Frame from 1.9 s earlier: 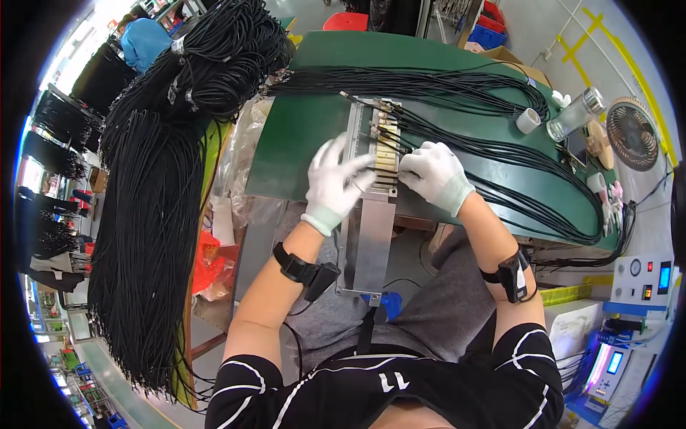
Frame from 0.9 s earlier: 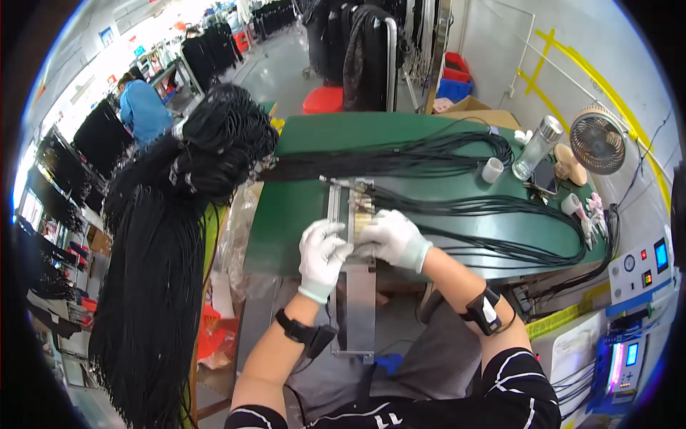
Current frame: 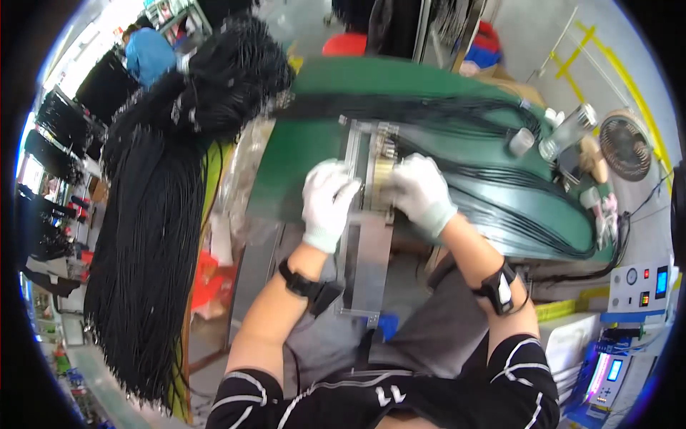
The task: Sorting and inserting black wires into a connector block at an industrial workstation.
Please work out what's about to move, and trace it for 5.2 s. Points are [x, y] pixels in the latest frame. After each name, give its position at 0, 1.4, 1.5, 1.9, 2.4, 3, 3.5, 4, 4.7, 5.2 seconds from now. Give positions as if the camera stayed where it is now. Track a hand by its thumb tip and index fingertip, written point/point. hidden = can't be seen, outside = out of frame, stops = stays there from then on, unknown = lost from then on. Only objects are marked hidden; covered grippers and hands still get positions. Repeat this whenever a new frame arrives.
black cable with metal plug: hidden hidden hidden hidden [401, 158] [399, 163] [381, 185] [387, 183] hidden hidden
left hand: [355, 185]/[347, 184] [359, 193]/[359, 182] [368, 206]/[366, 192] [364, 204]/[365, 188] [366, 204]/[367, 187] [364, 192]/[362, 180] [352, 181]/[349, 180] [341, 177]/[337, 177] [359, 200]/[362, 185] [369, 186]/[366, 181]
right hand: [385, 194]/[390, 186] [398, 195]/[397, 190] [392, 197]/[392, 192] [383, 192]/[383, 187] [402, 176]/[406, 172] [401, 179]/[404, 172] [389, 191]/[392, 183] [399, 185]/[402, 184] [401, 177]/[404, 173] [418, 192]/[421, 185]

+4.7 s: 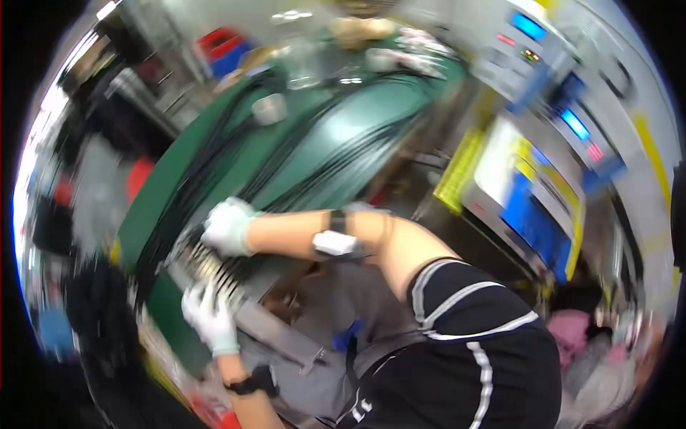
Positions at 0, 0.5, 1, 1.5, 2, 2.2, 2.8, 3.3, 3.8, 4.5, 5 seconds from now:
black cable with metal plug: hidden [230, 254] [221, 277] [221, 272] [227, 262] [227, 263] [231, 266] [231, 266] [231, 266] [231, 266] hidden
black cable with metal plug: hidden hidden hidden hidden hidden hidden [230, 232] [223, 268] [222, 259] [231, 252] hidden
left hand: [228, 287]/[218, 276] [215, 278]/[212, 276] [224, 281]/[220, 284] [206, 287]/[206, 286] [204, 288]/[207, 281] [213, 283]/[212, 277] [231, 275]/[224, 269] [222, 277]/[219, 280] [205, 283]/[206, 285] [207, 281]/[208, 277] [234, 273]/[225, 264]
right hand: [231, 240]/[230, 234] [242, 243]/[238, 237] [234, 277]/[228, 266] [237, 257]/[231, 252] [237, 246]/[236, 242] [237, 248]/[235, 242] [235, 231]/[232, 223] [231, 274]/[224, 266] [230, 250]/[226, 246] [236, 244]/[236, 239] [233, 224]/[235, 221]

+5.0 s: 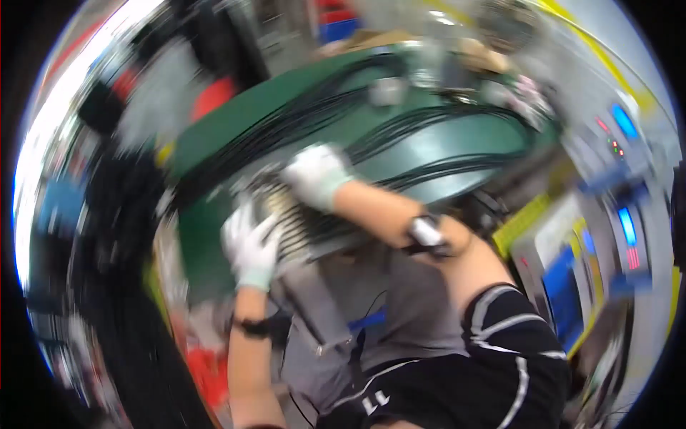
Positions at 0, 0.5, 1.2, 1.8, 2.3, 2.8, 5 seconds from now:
left hand: [277, 230]/[272, 218] [245, 215]/[240, 205] [220, 200]/[220, 184] [259, 245]/[269, 225] [225, 199]/[224, 184] [237, 204]/[232, 194] unknown
right hand: [296, 183]/[298, 181] [275, 196]/[273, 193] [393, 212]/[391, 214] [406, 196]/[399, 203] [399, 194]/[394, 202] [393, 203]/[387, 208] [438, 297]/[439, 294]

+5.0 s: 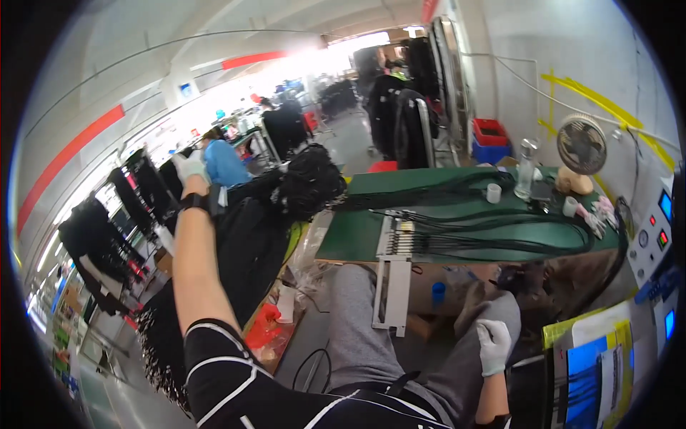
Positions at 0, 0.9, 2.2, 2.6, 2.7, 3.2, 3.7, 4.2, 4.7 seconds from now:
left hand: [162, 146]/[155, 143] [486, 207]/[495, 185] [438, 299]/[460, 292] [435, 307]/[456, 303] [436, 303]/[456, 298] [425, 261]/[435, 254] [389, 256]/[534, 302] [370, 298]/[384, 336] [365, 223]/[371, 222]

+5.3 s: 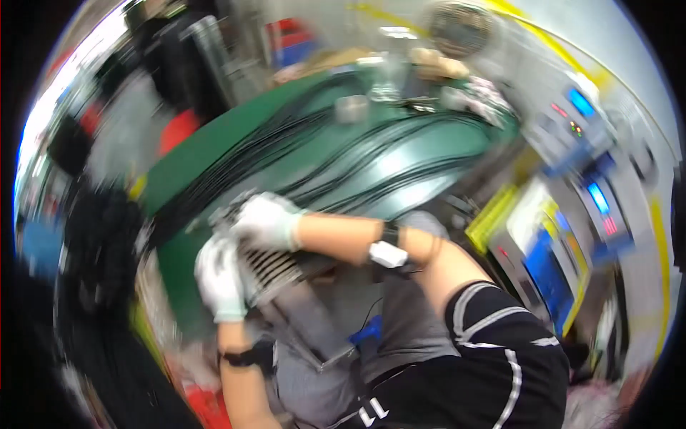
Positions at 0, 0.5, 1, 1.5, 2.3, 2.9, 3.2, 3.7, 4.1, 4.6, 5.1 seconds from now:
black cable with metal plug: [238, 233] [230, 214] [268, 212] [264, 225] [276, 227] hidden hidden hidden hidden hidden hidden
black cable with metal plug: hidden hidden hidden hidden [302, 173] [280, 185] [273, 213] [266, 232] [273, 224] [271, 216] [274, 216]
left hand: [226, 250]/[222, 248] [212, 241]/[207, 231] [224, 240]/[222, 233] [228, 243]/[230, 238] [274, 244]/[269, 229] [244, 232]/[238, 229] [250, 240]/[245, 240] [259, 238]/[255, 241] [238, 233]/[234, 246] [230, 235]/[230, 237] [264, 235]/[257, 222]
right hand: [243, 246]/[238, 241] [252, 235]/[246, 228] [276, 211]/[275, 206] [274, 219]/[273, 213] [305, 176]/[307, 169] [286, 181]/[284, 177] [284, 211]/[280, 202] [266, 245]/[261, 234] [279, 230]/[278, 220] [276, 211]/[278, 206] [276, 213]/[281, 208]

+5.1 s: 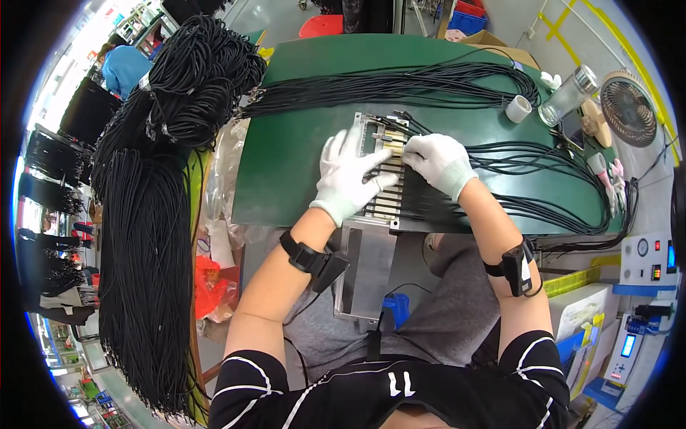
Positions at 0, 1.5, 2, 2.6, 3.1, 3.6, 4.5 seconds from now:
black cable with metal plug: hidden hidden hidden [406, 139] [380, 145] [383, 148] [373, 149]
left hand: [383, 167]/[383, 151] [353, 142]/[346, 143] [350, 139]/[349, 139] [386, 166]/[386, 148] [376, 149]/[368, 149] [375, 149]/[369, 148] [367, 145]/[368, 158]
right hand: [406, 155]/[412, 153] [407, 153]/[410, 147] [414, 149]/[418, 147] [416, 143]/[421, 137] [382, 154]/[387, 143] [386, 157]/[385, 145] [379, 156]/[378, 145]

